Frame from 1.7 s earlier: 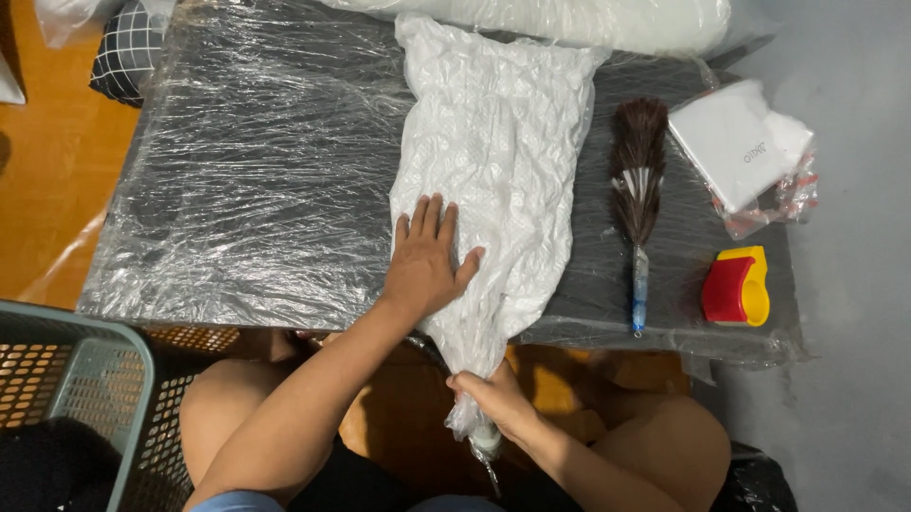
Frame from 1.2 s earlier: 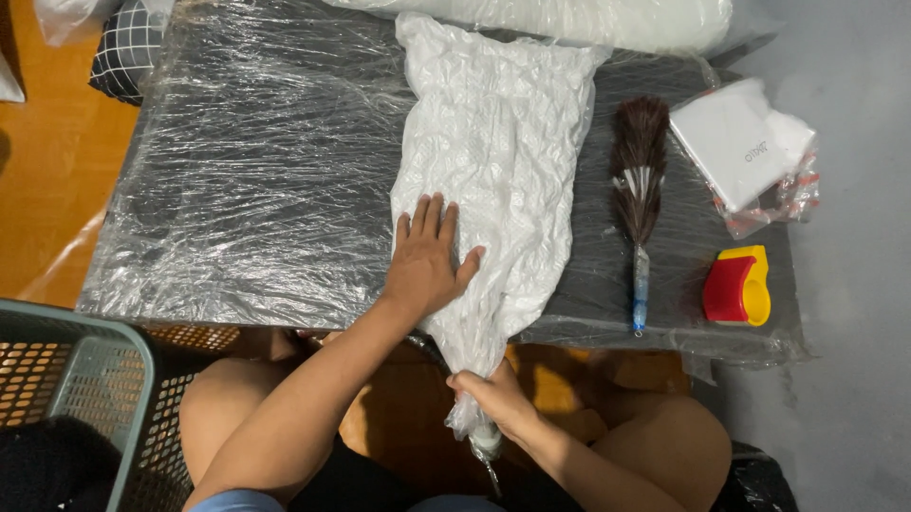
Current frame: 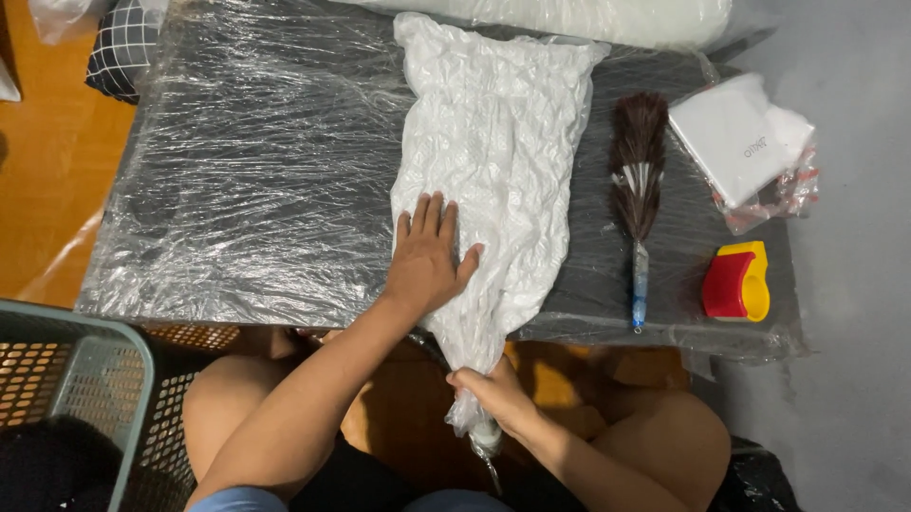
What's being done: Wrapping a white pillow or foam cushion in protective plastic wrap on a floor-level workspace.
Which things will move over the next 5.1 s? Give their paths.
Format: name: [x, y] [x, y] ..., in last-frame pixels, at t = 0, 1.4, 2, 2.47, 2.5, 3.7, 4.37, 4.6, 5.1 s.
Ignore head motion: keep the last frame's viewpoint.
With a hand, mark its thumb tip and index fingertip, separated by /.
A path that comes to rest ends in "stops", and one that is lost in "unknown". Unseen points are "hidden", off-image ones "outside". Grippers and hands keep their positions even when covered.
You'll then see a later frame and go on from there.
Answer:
left hand: [476, 247]/[447, 206] [477, 246]/[450, 207] [542, 200]/[511, 145] [539, 199]/[507, 147] [539, 199]/[507, 147] [542, 201]/[503, 150] [578, 242]/[556, 189] [585, 271]/[559, 222] [590, 266]/[560, 214]
right hand: [460, 379]/[457, 361] [461, 380]/[456, 366] [463, 382]/[456, 376] [474, 388]/[464, 377] [473, 388]/[463, 377] [466, 383]/[472, 388] [466, 382]/[465, 373] [462, 385]/[463, 365] [458, 372]/[462, 362]

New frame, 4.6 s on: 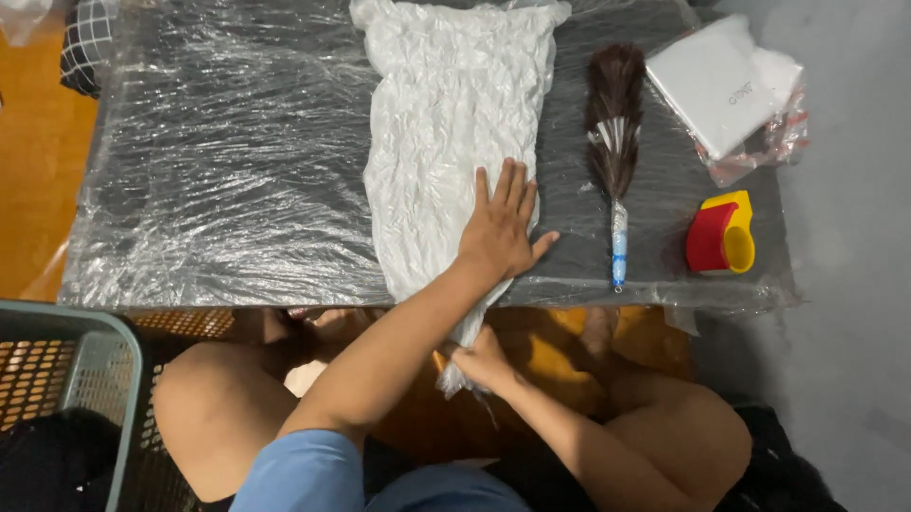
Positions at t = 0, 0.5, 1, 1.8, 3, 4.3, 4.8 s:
white pillow in clear plastic bag: [455, 156] [456, 160] [444, 182] [450, 198] [454, 194] [455, 196] [447, 186]
gray vacuum hose with nozzle: [477, 390] [482, 391] [420, 356] [405, 331] [427, 366] hidden hidden
left hand: [557, 236]/[531, 188] [560, 231]/[531, 179] [395, 216]/[362, 229] [392, 227]/[381, 244] [510, 237]/[483, 185] unknown
right hand: [446, 357]/[448, 338] [439, 345]/[446, 335] [434, 369]/[441, 368] [440, 384]/[449, 377] [437, 383]/[444, 386] [436, 413]/[438, 383] [440, 408]/[440, 378]

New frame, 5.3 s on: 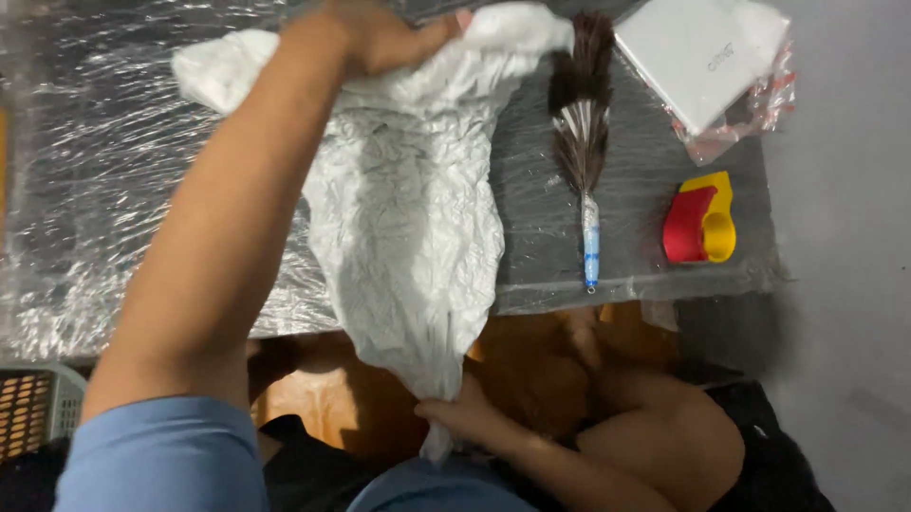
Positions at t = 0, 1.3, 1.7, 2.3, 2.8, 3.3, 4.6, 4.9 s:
white pillow in clear plastic bag: [406, 178] [407, 233] [396, 212] [411, 201] [397, 204] [400, 210] [403, 193] [396, 204]
left hand: [469, 35]/[430, 49] [502, 216]/[451, 117] [471, 147]/[417, 84] [425, 68]/[405, 62] [348, 53]/[306, 73] [385, 155]/[338, 106] [454, 45]/[417, 63] [467, 151]/[425, 73]
right hand: [428, 410]/[425, 383] [433, 415]/[430, 403] [432, 427]/[429, 391] [435, 413]/[433, 382] [439, 417]/[433, 397] [437, 417]/[431, 384] stops

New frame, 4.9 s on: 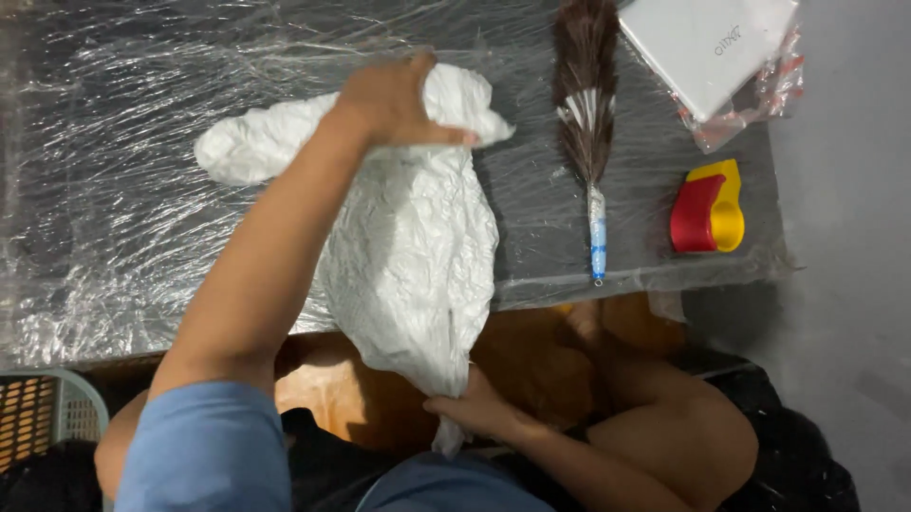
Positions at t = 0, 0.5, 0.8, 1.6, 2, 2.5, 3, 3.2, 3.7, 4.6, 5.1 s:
white pillow in clear plastic bag: [399, 192] [400, 196] [411, 177] [432, 175] [421, 175] [429, 178] [439, 222] [441, 235] [437, 226] [443, 252] [427, 224]
gray vacuum hose with nozzle: hidden hidden hidden hidden hidden [433, 374] [404, 357] [409, 365] [404, 357] [406, 368] [402, 366]
left hand: [471, 137]/[427, 55] [443, 140]/[427, 76] [477, 121]/[420, 43] [458, 143]/[400, 71] [434, 156]/[418, 60] [447, 154]/[416, 88] [478, 223]/[433, 144] [467, 242]/[443, 188] [454, 243]/[435, 151] [471, 277]/[444, 204] [455, 254]/[430, 182]
right hand: [436, 405]/[432, 372] [440, 409]/[436, 373] [441, 397]/[436, 361] [443, 385]/[431, 362] [445, 389]/[438, 351] [451, 388]/[447, 359] [449, 385]/[443, 368] [448, 387]/[445, 369] [432, 388]/[444, 375] [443, 390]/[440, 387] [425, 356]/[432, 348]

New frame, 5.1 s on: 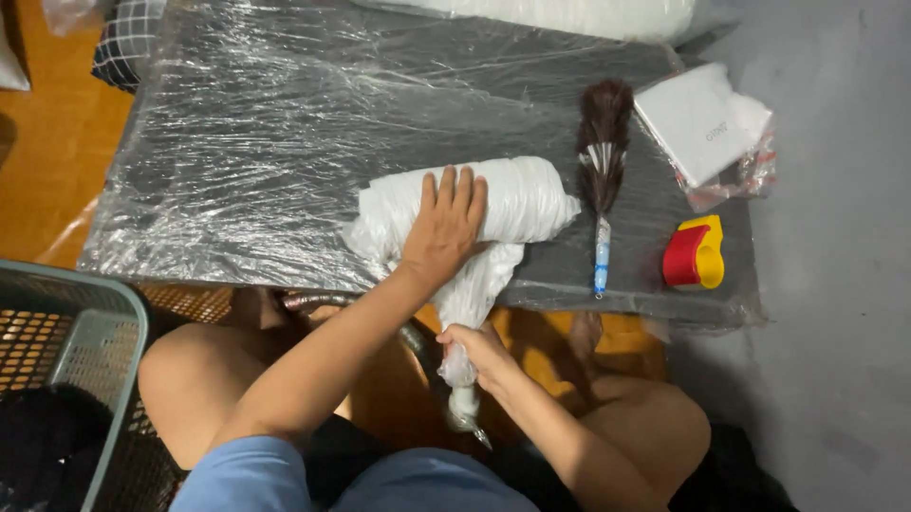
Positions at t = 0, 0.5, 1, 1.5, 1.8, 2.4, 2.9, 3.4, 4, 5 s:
white pillow in clear plastic bag: [467, 218] [464, 222] [461, 228] [462, 223] [465, 198] [460, 193] [461, 170] [458, 168] [466, 164] [457, 163]
gray vacuum hose with nozzle: [419, 344] [457, 394] [422, 335] [421, 331] [419, 329] [420, 327] [426, 318] stops
left hand: [486, 245]/[480, 177] [504, 252]/[482, 200] [536, 231]/[492, 158] [535, 217]/[488, 167] [530, 144]/[484, 130] [478, 210]/[487, 130] [483, 155]/[477, 90] [465, 156]/[465, 89] [538, 141]/[491, 64] [417, 160]/[432, 79]

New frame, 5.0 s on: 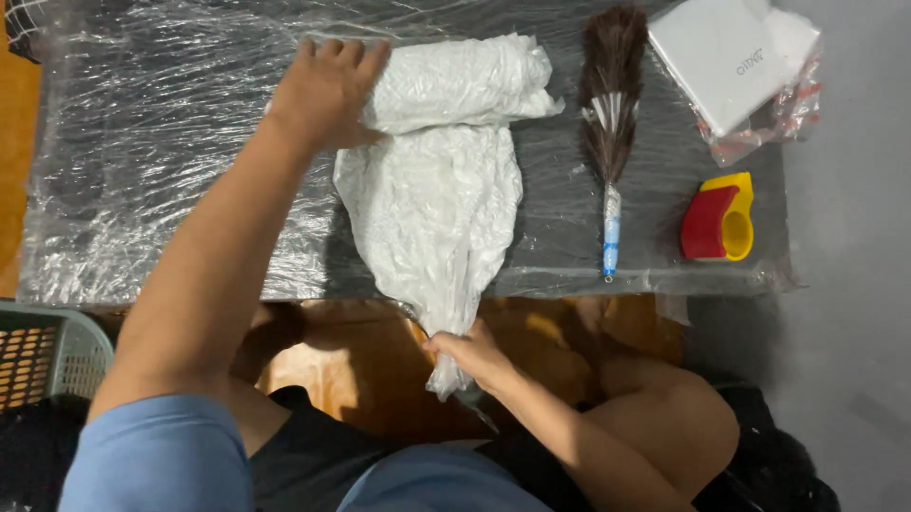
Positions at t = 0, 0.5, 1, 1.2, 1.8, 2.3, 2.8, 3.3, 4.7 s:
white pillow in clear plastic bag: [424, 142] [425, 133] [435, 121] [436, 132] [440, 199] [437, 211] [442, 236] [436, 226] [440, 131]
gray vacuum hose with nozzle: [413, 316] [468, 393] [468, 392] [471, 393] [417, 329] [413, 331] [422, 337] [406, 333] [474, 392]
left hand: [378, 139]/[381, 36] [378, 112]/[369, 21] [468, 8]/[436, 15] [470, 41]/[429, 53] [498, 221]/[442, 153] [505, 175]/[451, 144] [517, 262]/[468, 185] [508, 241]/[458, 163] [480, 92]/[428, 51]
right hand: [435, 346]/[428, 332] [434, 346]/[429, 336] [431, 347]/[426, 324] [434, 347]/[427, 315] [430, 349]/[435, 345] [433, 348]/[440, 343] [432, 350]/[440, 353] [428, 349]/[434, 347] [441, 346]/[431, 323]

